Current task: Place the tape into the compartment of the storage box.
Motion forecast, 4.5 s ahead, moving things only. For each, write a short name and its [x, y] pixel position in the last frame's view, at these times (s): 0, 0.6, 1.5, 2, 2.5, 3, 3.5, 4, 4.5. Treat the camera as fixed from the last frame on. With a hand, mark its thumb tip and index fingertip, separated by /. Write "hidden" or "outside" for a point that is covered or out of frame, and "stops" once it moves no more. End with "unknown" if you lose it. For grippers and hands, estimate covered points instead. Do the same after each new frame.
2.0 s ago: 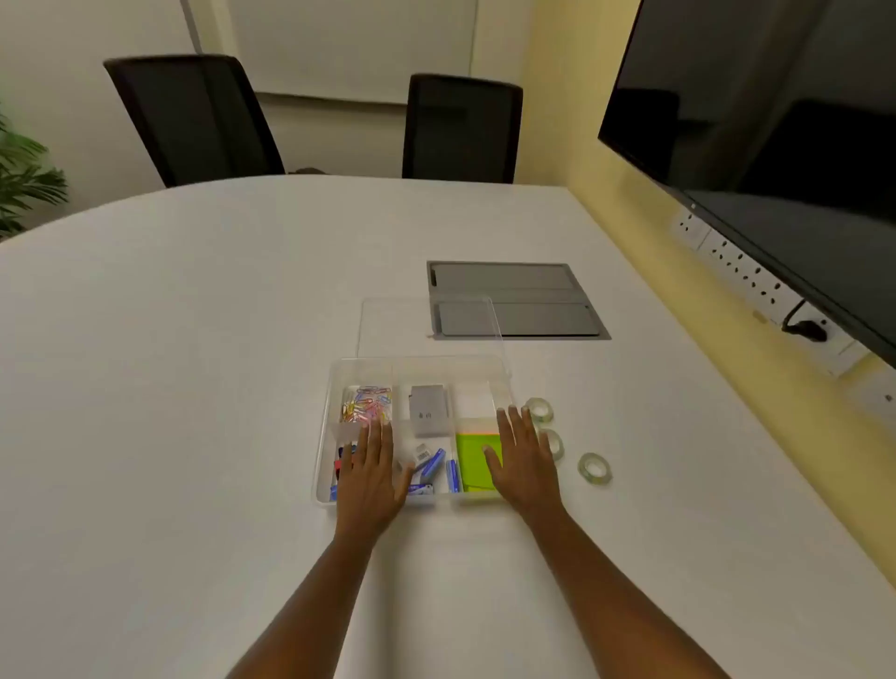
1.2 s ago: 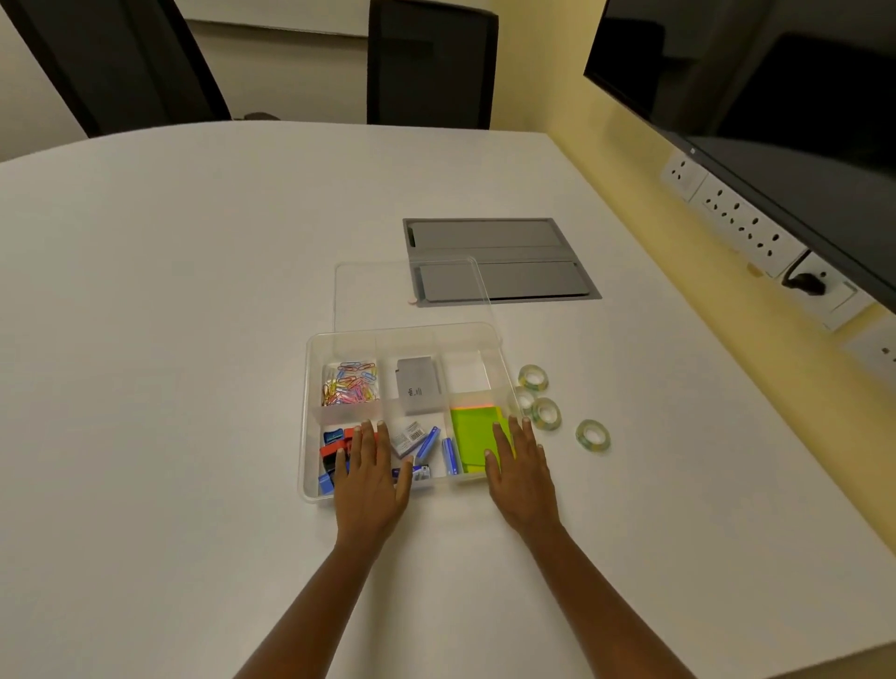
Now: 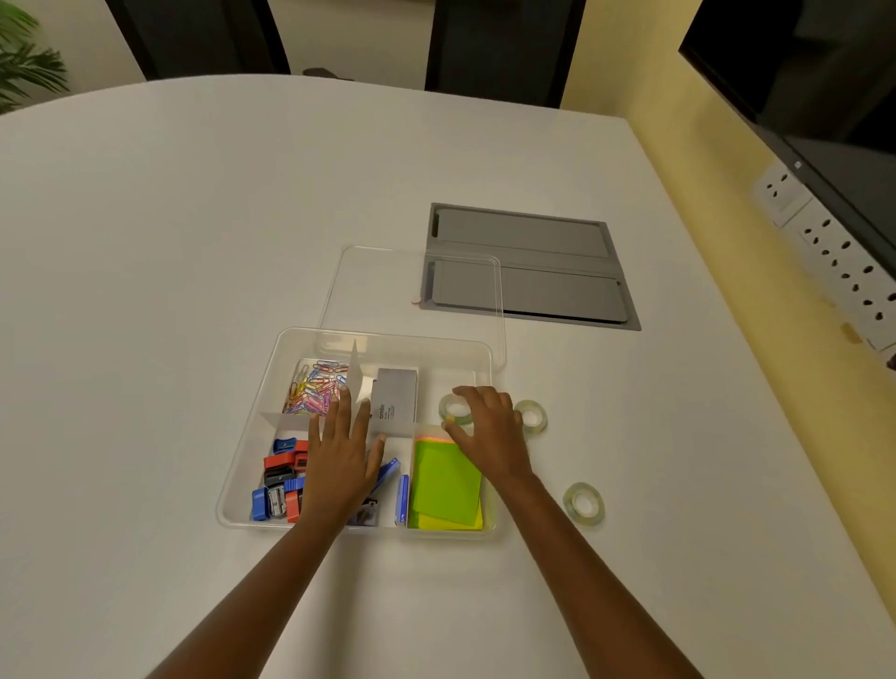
clear tape roll: [510, 439] [513, 432] [501, 387] [448, 406] stops
clear tape roll: [531, 416] [531, 416] hidden hidden [524, 410] [437, 392] stops
clear tape roll: [584, 503] [584, 503] [584, 503] [584, 503] [584, 503] [584, 503] [563, 488] [462, 382] [457, 374]
left hand: [383, 438]/[364, 396] [383, 436]/[365, 398] [382, 432]/[365, 398] [381, 434]/[365, 398] [379, 436]/[364, 396] [382, 431]/[366, 404] [378, 434]/[366, 401] [376, 434]/[367, 401] [353, 428]/[347, 391]
right hand: [446, 418]/[455, 387] [510, 446]/[515, 436] [498, 400]/[501, 393] [509, 394]/[504, 381] [522, 423]/[531, 417] [487, 408]/[481, 398] [555, 495]/[560, 473] [451, 385]/[458, 359] [470, 388]/[464, 373]

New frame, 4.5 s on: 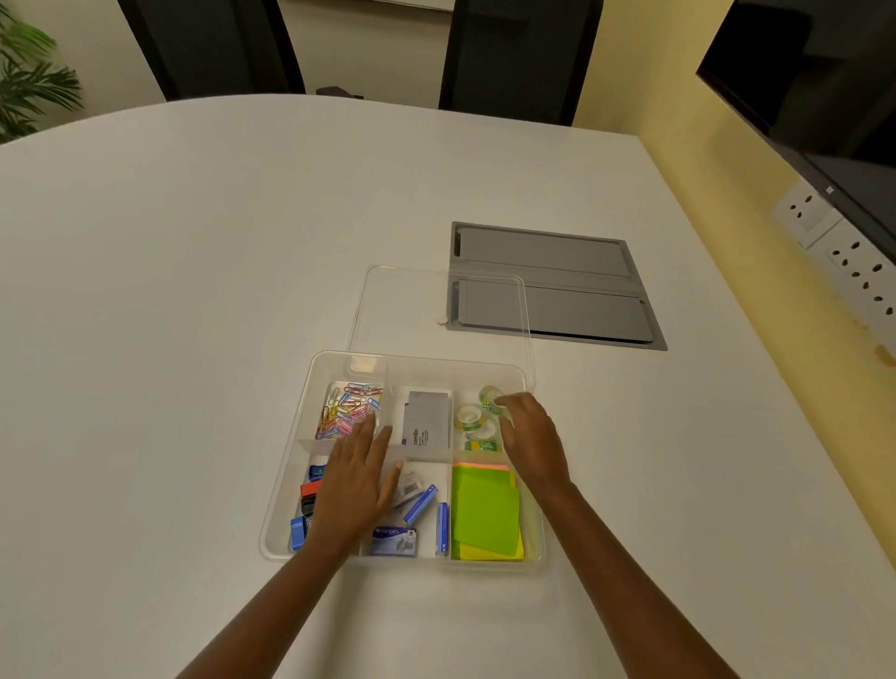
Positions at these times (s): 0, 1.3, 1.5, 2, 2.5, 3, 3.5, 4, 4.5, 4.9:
clear tape roll: [469, 416] [469, 416] [467, 408] [484, 418] [490, 418] [485, 411] hidden hidden hidden hidden
left hand: [399, 459]/[383, 418] [332, 444]/[323, 410] stops
right hand: [507, 414]/[499, 398] [492, 414]/[481, 393] [474, 407]/[482, 404] [506, 431]/[482, 418] [504, 420]/[502, 408] [506, 396]/[501, 387] [486, 412]/[482, 393] [493, 410]/[491, 385] [476, 433]/[481, 432] [478, 403]/[501, 357]

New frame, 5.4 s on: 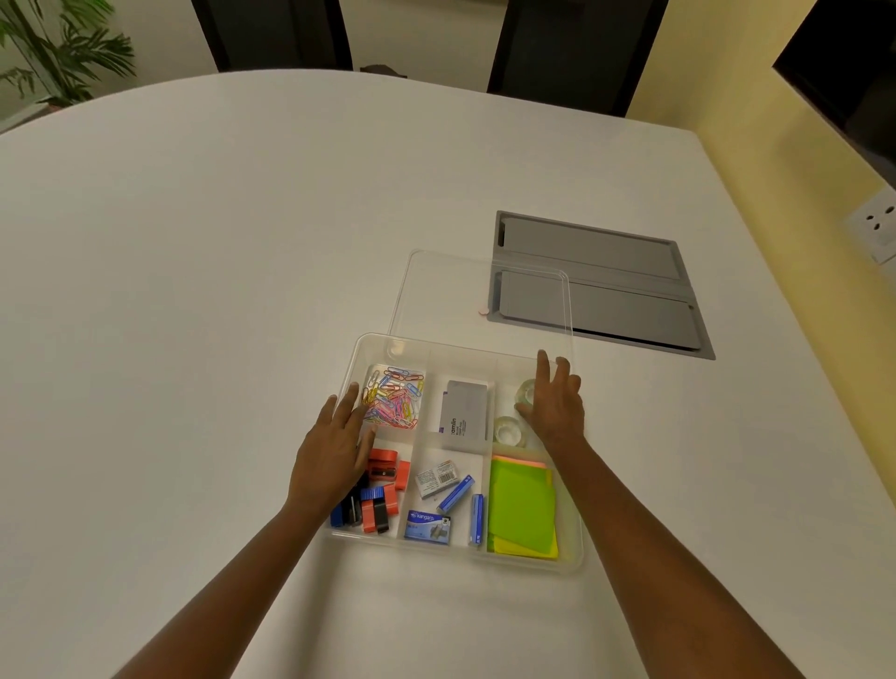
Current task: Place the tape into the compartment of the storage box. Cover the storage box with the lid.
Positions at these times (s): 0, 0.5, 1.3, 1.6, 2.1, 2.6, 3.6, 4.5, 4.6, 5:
clear plastic lid: [483, 314] [483, 314] [483, 297] [485, 288] [492, 252] [481, 244] [487, 340] [459, 414] [458, 416] [459, 423]
left hand: [373, 426]/[366, 395] [347, 406]/[339, 372] [370, 280]/[382, 311] [375, 261]/[391, 286] [370, 221]/[372, 217] [322, 117]/[323, 112] [343, 385]/[351, 374] [331, 430]/[327, 417] [330, 433]/[325, 419] [326, 449]/[322, 433]
right hand: [515, 399]/[545, 350] [568, 398]/[572, 369] [582, 361]/[580, 359] [580, 336]/[573, 330] [615, 260]/[613, 260] [664, 258]/[661, 229] [632, 396]/[650, 382] [573, 472]/[577, 462] [573, 473]/[578, 464] [577, 502]/[566, 502]

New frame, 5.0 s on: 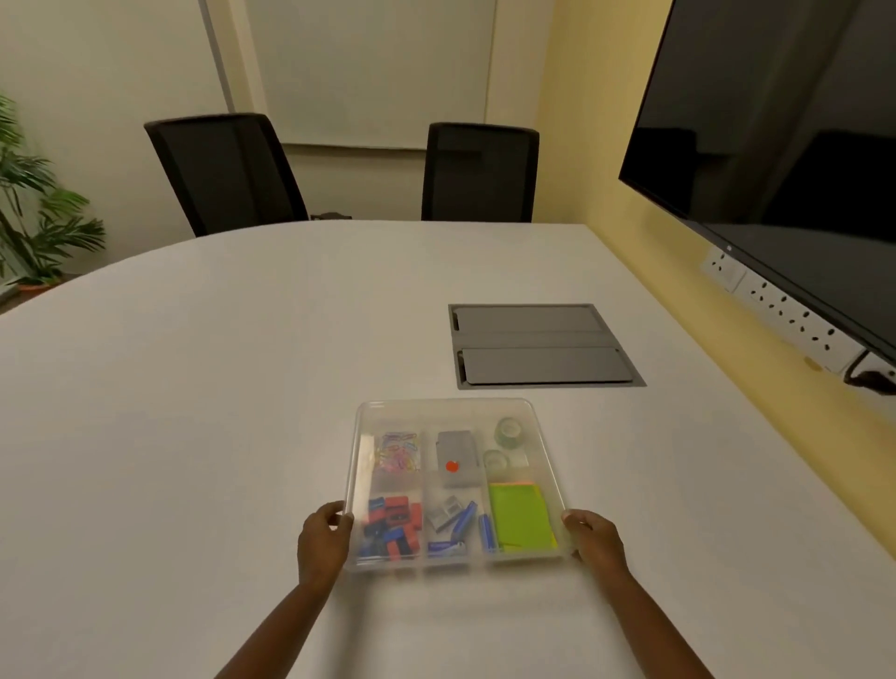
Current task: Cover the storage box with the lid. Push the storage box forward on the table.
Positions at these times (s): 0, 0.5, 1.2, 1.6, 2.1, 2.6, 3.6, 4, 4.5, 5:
left hand: [345, 517]/[338, 507] [350, 543]/[347, 536] [353, 550]/[341, 532] [382, 572]/[357, 508] [389, 509]/[355, 475] [388, 439]/[365, 414] [367, 401]/[378, 412] [365, 402]/[368, 418] [368, 465]/[362, 451] [349, 515]/[357, 509]
right hand: [565, 518]/[557, 523] [566, 539]/[568, 544] [555, 549]/[554, 502] [426, 579]/[446, 518] [474, 514]/[479, 476] [532, 408]/[525, 423] [525, 401]/[512, 415] [527, 402]/[515, 416] [533, 467]/[550, 447] [564, 513]/[561, 509]

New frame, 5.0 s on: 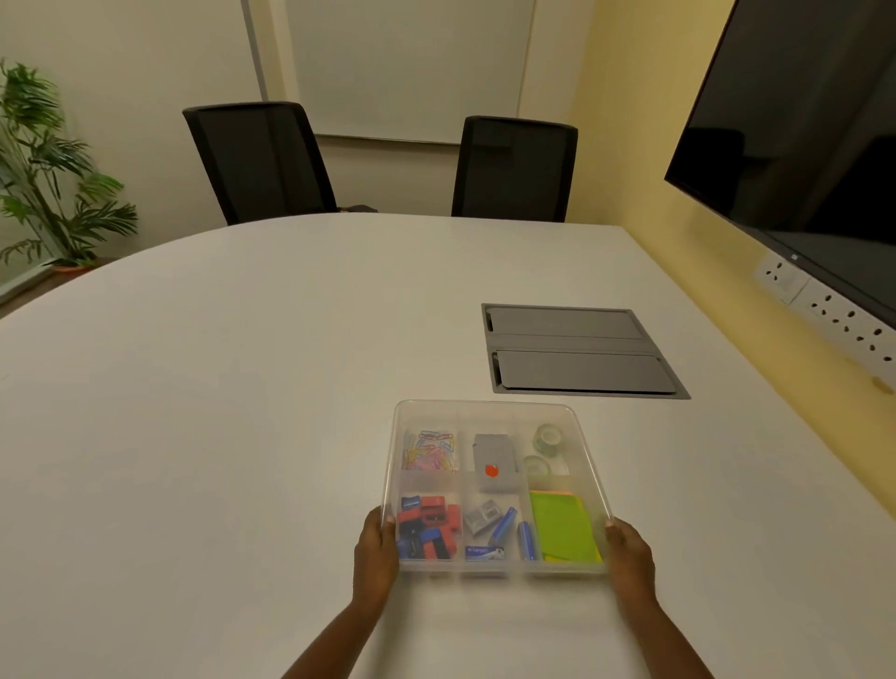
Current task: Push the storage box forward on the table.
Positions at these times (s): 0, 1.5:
clear plastic lid: [493, 473] [495, 432]
clear compartment storage box: [494, 489] [496, 446]
left hand: [388, 517]/[395, 510] [494, 508]/[468, 468]
right hand: [611, 528]/[606, 523] [514, 513]/[526, 473]

